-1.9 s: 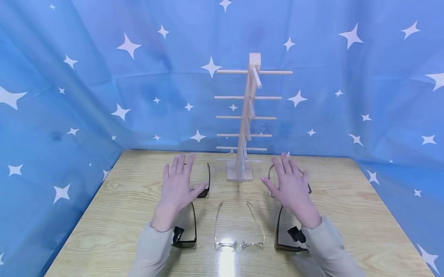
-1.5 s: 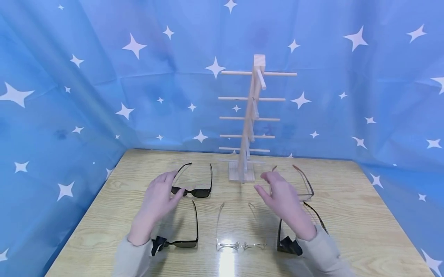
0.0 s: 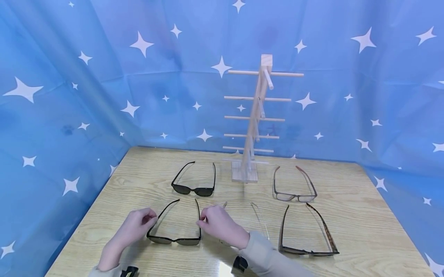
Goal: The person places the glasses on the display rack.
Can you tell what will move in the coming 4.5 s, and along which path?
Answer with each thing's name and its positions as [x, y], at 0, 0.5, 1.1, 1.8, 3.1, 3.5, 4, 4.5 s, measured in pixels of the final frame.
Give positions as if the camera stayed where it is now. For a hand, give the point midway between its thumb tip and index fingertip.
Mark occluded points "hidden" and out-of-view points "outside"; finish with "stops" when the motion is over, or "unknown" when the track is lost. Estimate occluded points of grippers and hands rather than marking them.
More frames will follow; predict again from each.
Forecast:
black sunglasses: [173, 240] [172, 241] [172, 241] [194, 231] [241, 210] [246, 203] [247, 192] [248, 181]
left hand: [161, 220] [161, 223] [160, 223] [177, 215] [224, 195] [230, 188] [233, 176] [234, 170]
right hand: [204, 223] [205, 230] [204, 228] [223, 216] [268, 199] [272, 191] [272, 182] [273, 172]

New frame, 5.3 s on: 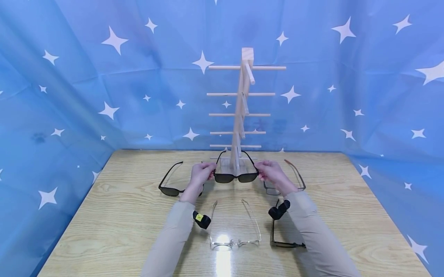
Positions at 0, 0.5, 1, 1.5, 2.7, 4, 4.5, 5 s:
black sunglasses: [180, 191] [180, 191] [180, 191] [180, 191] [180, 191] [181, 191] [176, 194] [170, 197]
left hand: [221, 165] [221, 165] [218, 165] [205, 166] [166, 175] [167, 179] [163, 183] [156, 185]
right hand: [260, 166] [260, 166] [262, 165] [266, 170] [222, 190] [209, 187] [205, 190] [199, 190]

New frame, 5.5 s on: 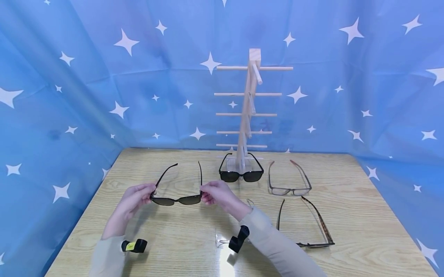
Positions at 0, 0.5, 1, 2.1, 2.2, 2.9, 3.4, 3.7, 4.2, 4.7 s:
black sunglasses: [176, 200] [179, 204] [191, 206] [226, 202] [228, 202] [242, 191] [243, 176] [245, 169] [244, 164] [243, 164]
left hand: [161, 188] [163, 189] [173, 188] [206, 185] [208, 184] [223, 175] [226, 163] [227, 158] stops
right hand: [205, 191] [210, 192] [224, 192] [258, 190] [260, 189] [273, 178] [274, 165] [273, 159] [271, 155] [270, 155]

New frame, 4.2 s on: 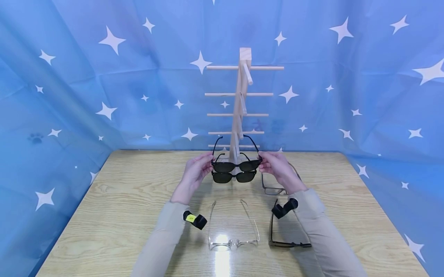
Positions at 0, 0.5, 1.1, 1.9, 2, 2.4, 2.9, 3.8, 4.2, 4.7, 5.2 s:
left hand: [218, 155] [218, 156] [214, 160] [206, 191] [206, 195] [206, 210] [211, 218] [216, 222] [214, 219] [213, 216] [213, 210]
right hand: [263, 156] [263, 156] [266, 159] [263, 197] [263, 201] [260, 212] [258, 217] [256, 220] [257, 217] [259, 218] [262, 211]

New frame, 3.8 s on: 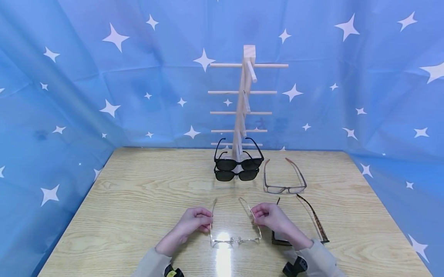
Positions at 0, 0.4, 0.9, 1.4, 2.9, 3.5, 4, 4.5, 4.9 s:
clear glasses with thin metal frame: [235, 241] [234, 239] [234, 238] [235, 233] [239, 184] [242, 162] [240, 152] stops
left hand: [218, 220] [216, 217] [215, 214] [215, 208] [218, 161] [220, 141] [221, 133] stops
right hand: [259, 218] [259, 216] [261, 217] [265, 210] [273, 161] [271, 141] [267, 136] stops

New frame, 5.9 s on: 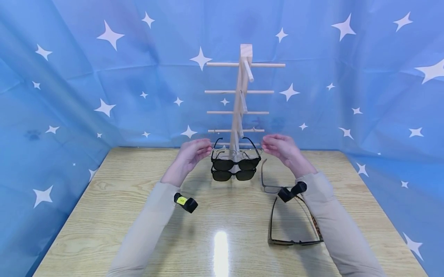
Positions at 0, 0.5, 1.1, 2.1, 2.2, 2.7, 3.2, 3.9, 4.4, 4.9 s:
tortoiseshell glasses: [296, 242] [296, 242] [296, 242] [296, 242] [296, 242] [296, 242] [297, 243] [296, 245] [299, 239] [297, 226]
left hand: [216, 142] [215, 153] [229, 179] [267, 218] [270, 220] [274, 226] [279, 229] [279, 233] [280, 224] [275, 208]
right hand: [269, 139] [276, 151] [283, 170] [309, 199] [311, 202] [324, 212] [324, 223] [321, 228] [326, 221] [328, 206]

